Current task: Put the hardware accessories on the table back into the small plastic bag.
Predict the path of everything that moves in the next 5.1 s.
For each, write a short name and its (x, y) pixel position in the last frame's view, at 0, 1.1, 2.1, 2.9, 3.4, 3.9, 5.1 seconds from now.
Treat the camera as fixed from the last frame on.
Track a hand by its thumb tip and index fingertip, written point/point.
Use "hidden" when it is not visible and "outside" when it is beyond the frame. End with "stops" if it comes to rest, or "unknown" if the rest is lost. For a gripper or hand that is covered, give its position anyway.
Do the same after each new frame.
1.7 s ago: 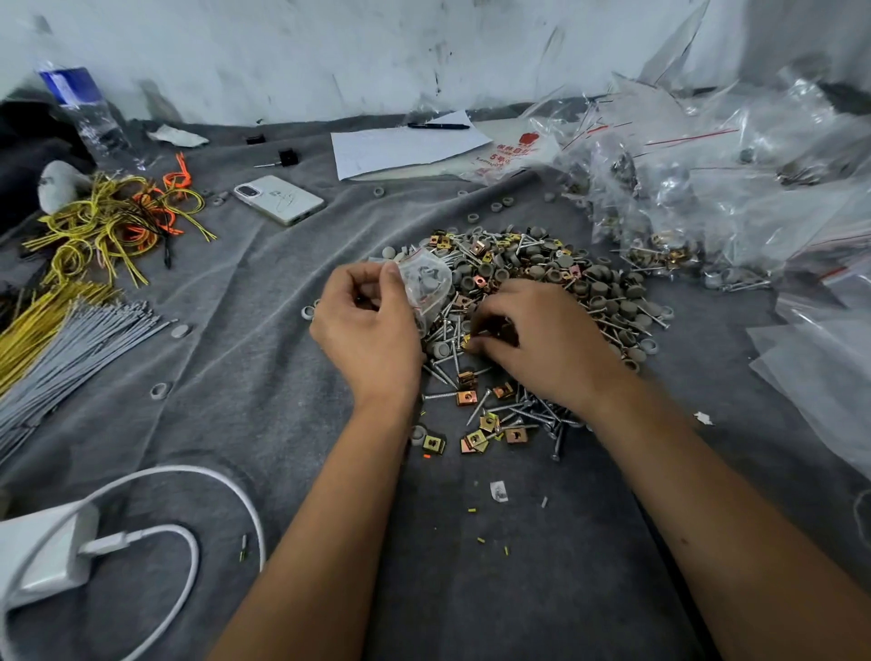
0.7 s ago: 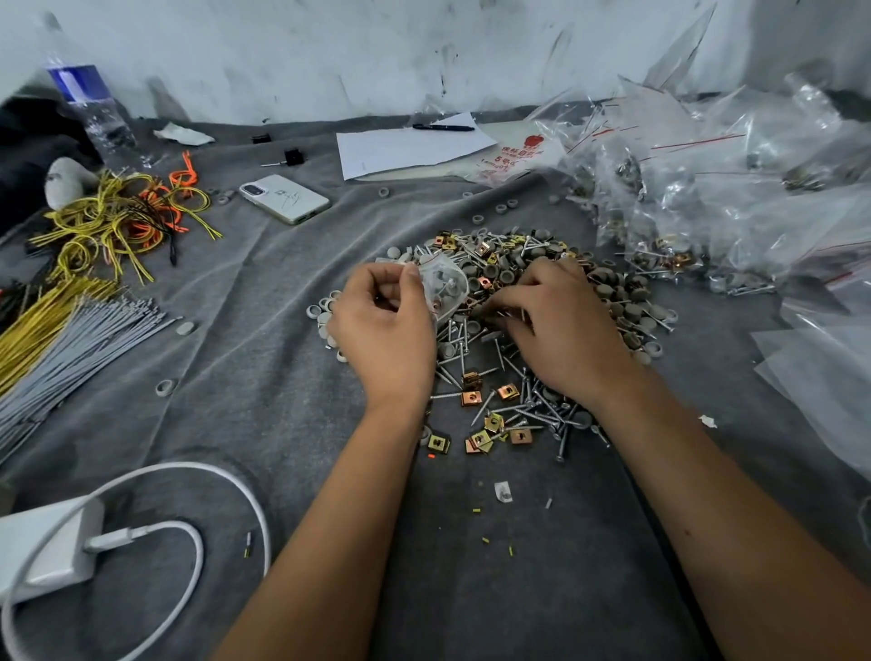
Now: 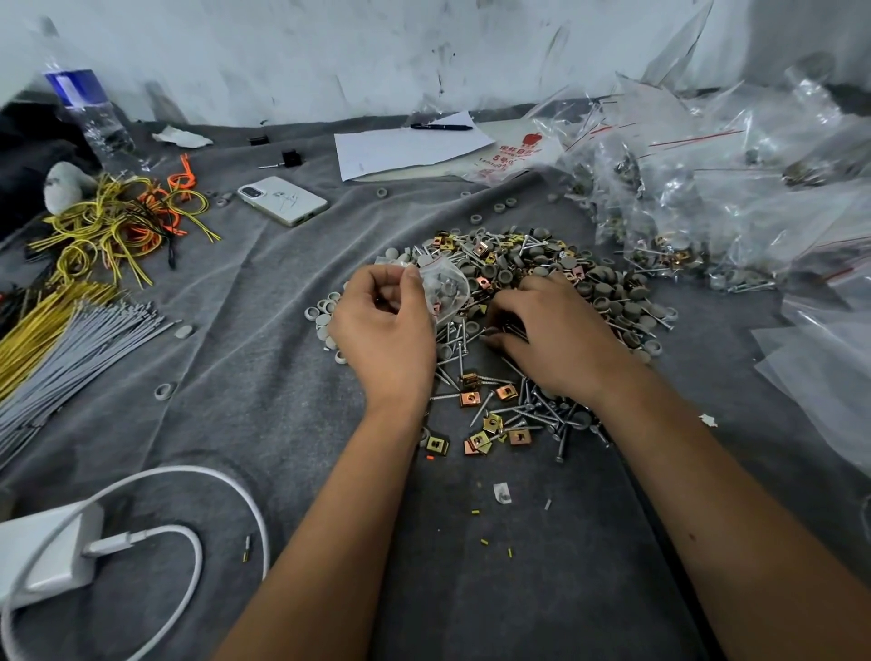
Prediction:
small clear zip bag: (444, 289) (453, 293) (470, 300) (479, 305) (481, 303) (481, 306) (511, 323)
left hand: (405, 265)/(413, 279) (420, 272)/(427, 283) (442, 276)/(448, 282) (458, 280)/(462, 289) (458, 281)/(462, 287) (461, 282)/(465, 289) (498, 294)/(497, 299)
right hand: (484, 332)/(492, 309) (507, 364)/(512, 353) (523, 270)/(525, 285) (548, 259)/(554, 295) (555, 340)/(551, 328) (549, 286)/(558, 279) (586, 348)/(581, 347)

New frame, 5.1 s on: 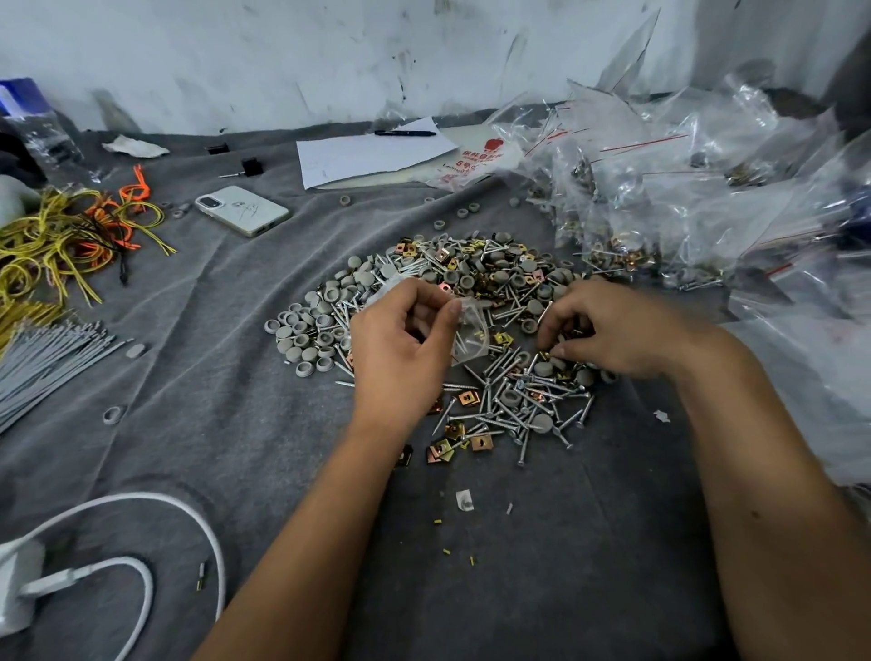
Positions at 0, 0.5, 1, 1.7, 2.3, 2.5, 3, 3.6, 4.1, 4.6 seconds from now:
small clear zip bag: (470, 330) (472, 329) (459, 326) (463, 325) (460, 327) (467, 326) (420, 307) (469, 292) (486, 329) (473, 338)
left hand: (456, 301)/(454, 307) (454, 300)/(450, 307) (446, 298)/(446, 305) (440, 294)/(442, 304) (449, 297)/(448, 306) (448, 298)/(445, 307) (388, 267)/(394, 275) (446, 306)/(456, 301) (446, 307)/(457, 332) (431, 304)/(443, 332)
right hand: (547, 350)/(541, 350) (503, 317)/(502, 306) (467, 344)/(451, 333) (547, 378)/(540, 366) (465, 334)/(466, 315) (484, 313)/(478, 298) (448, 364)/(440, 320) (506, 264)/(497, 286) (509, 275)/(505, 266) (517, 283)/(528, 309)

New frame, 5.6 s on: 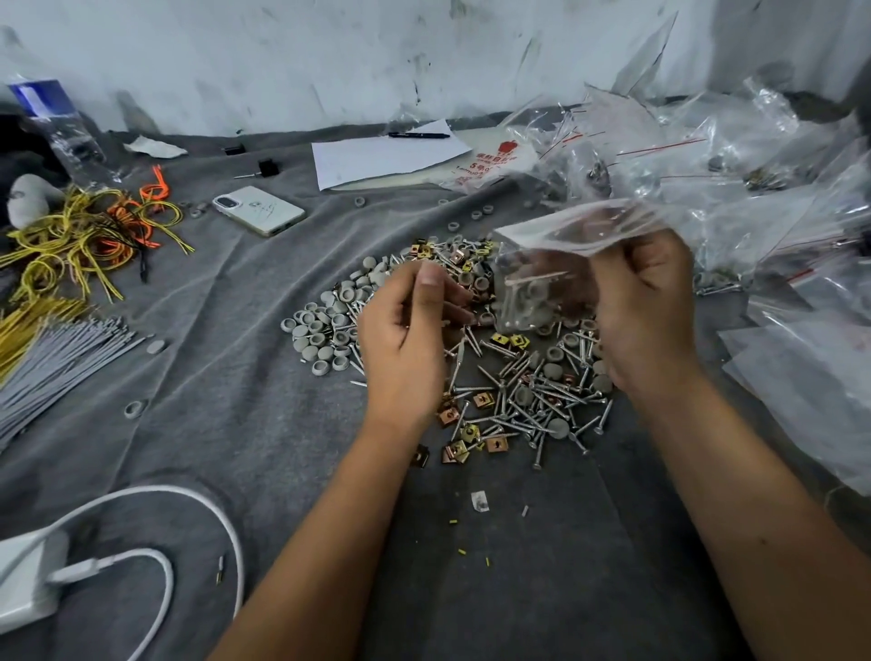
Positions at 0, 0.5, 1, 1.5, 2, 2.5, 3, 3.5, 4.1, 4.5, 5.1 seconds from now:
small clear zip bag: (565, 262) (501, 327) (506, 347) (502, 360) (497, 370) (498, 370) (505, 360) (518, 341) (507, 365) (512, 355) (507, 340)
left hand: (424, 265)/(455, 296) (467, 277)/(470, 289) (457, 288)/(480, 312) (485, 299)/(477, 294) (482, 309)/(475, 310) (482, 304)/(479, 312) (474, 300)/(470, 313) (451, 303)/(452, 307) (470, 312)/(471, 316) (450, 308)/(453, 310) (454, 294)/(456, 294)
right hand: (575, 227)/(557, 222) (515, 304)/(508, 313) (532, 259)/(520, 271) (497, 286)/(488, 290) (487, 304)/(486, 296) (493, 296)/(492, 302) (514, 281)/(511, 287) (546, 259)/(540, 263) (481, 317)/(489, 309) (524, 287)/(530, 278) (537, 266)/(541, 273)

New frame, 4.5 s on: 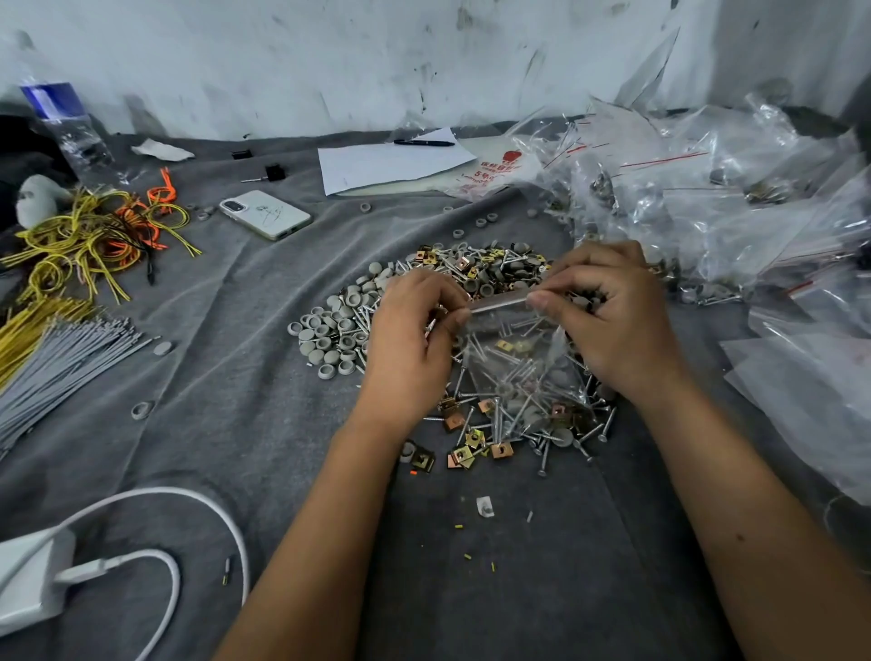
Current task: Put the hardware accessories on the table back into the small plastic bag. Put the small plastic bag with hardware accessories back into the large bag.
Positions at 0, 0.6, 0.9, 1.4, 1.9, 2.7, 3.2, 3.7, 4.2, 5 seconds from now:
small clear zip bag: (517, 361) (512, 346) (530, 321) (648, 202) (699, 238) stops
small clear zip bag: hidden hidden hidden hidden hidden (781, 337) (550, 249) (415, 296) (450, 277) (443, 285)
left hand: (457, 315)/(460, 316) (461, 300)/(463, 300) (485, 309)/(500, 329) (624, 206)/(609, 200) (737, 310)/(713, 285) (722, 269)/(718, 287) (477, 245)/(492, 254) (349, 278)/(328, 283) (473, 302)/(456, 304) (472, 345)/(465, 318)
right hand: (530, 295)/(537, 286) (544, 274)/(548, 281) (576, 250)/(569, 252) (676, 223)/(679, 245) (763, 307)/(779, 299) (811, 262)/(811, 260) (634, 242)/(604, 269) (450, 283)/(462, 308) (475, 302)/(460, 319) (471, 305)/(473, 327)

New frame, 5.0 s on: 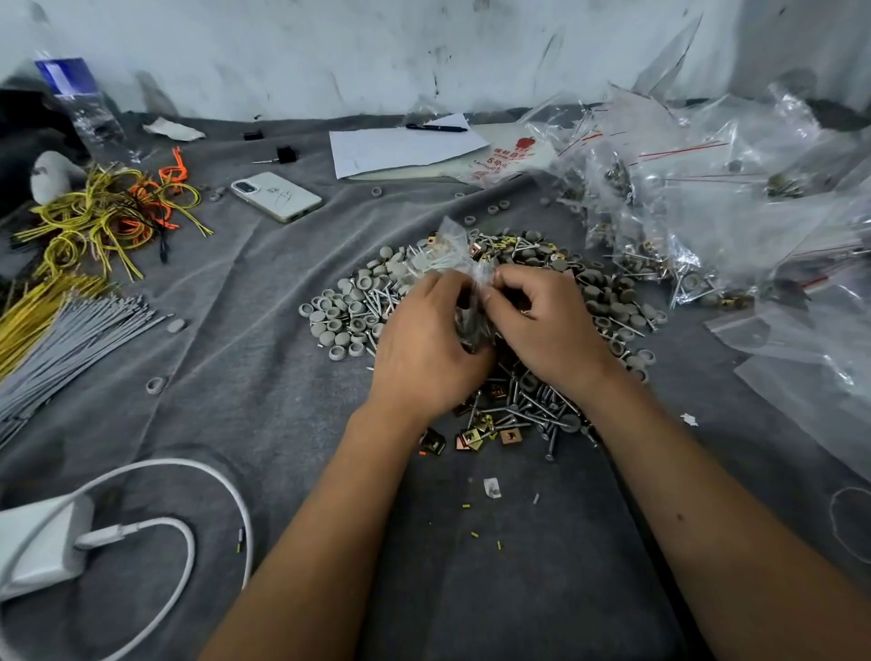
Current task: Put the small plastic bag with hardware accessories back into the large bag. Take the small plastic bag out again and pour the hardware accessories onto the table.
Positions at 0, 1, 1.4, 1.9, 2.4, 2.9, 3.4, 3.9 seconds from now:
small clear zip bag: (456, 270) (428, 255) (335, 288) (377, 273) (396, 269) (409, 282) (416, 281) (417, 281)
left hand: (483, 330)/(476, 303) (416, 293)/(410, 291) (384, 302)/(390, 288) (424, 303)/(425, 307) (447, 297)/(439, 300) (421, 294)/(412, 295) (419, 292)/(418, 299) (419, 289)/(417, 303)
right hand: (483, 291)/(484, 312) (485, 292)/(496, 320) (448, 377)/(440, 364) (452, 317)/(444, 300) (458, 322)/(453, 305) (473, 321)/(481, 322) (470, 335)/(460, 314) (485, 329)/(481, 322)

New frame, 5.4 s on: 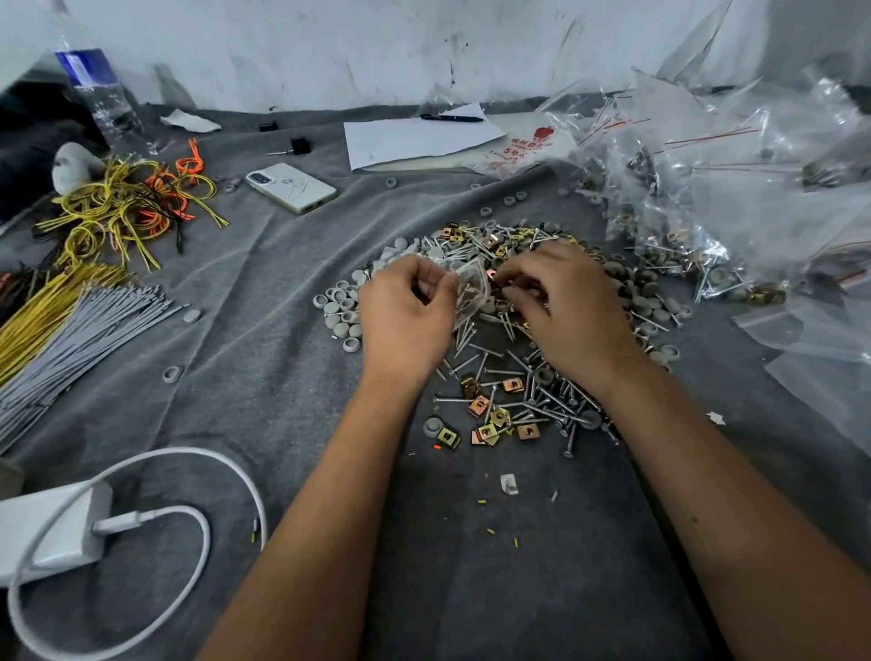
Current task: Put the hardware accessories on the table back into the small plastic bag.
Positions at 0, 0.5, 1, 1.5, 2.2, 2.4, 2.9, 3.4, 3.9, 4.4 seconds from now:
small clear zip bag: (460, 284) (449, 276) (440, 272) (440, 267) (430, 272) (438, 273) (438, 273) (429, 258) (404, 247) (407, 254)
left hand: (451, 273)/(450, 290) (441, 269)/(443, 283) (458, 279)/(457, 293) (455, 269)/(456, 281) (401, 252)/(408, 270) (412, 256)/(417, 271) (412, 256)/(418, 274) (471, 275)/(466, 289) (369, 244)/(377, 258) (374, 245)/(382, 260)
right hand: (506, 288)/(499, 270) (502, 316)/(504, 292) (496, 287)/(501, 268) (484, 320)/(453, 309) (453, 348)/(440, 321) (459, 349)/(450, 339) (453, 353)/(456, 340) (476, 309)/(470, 288) (447, 299)/(461, 290) (431, 370)/(423, 357)

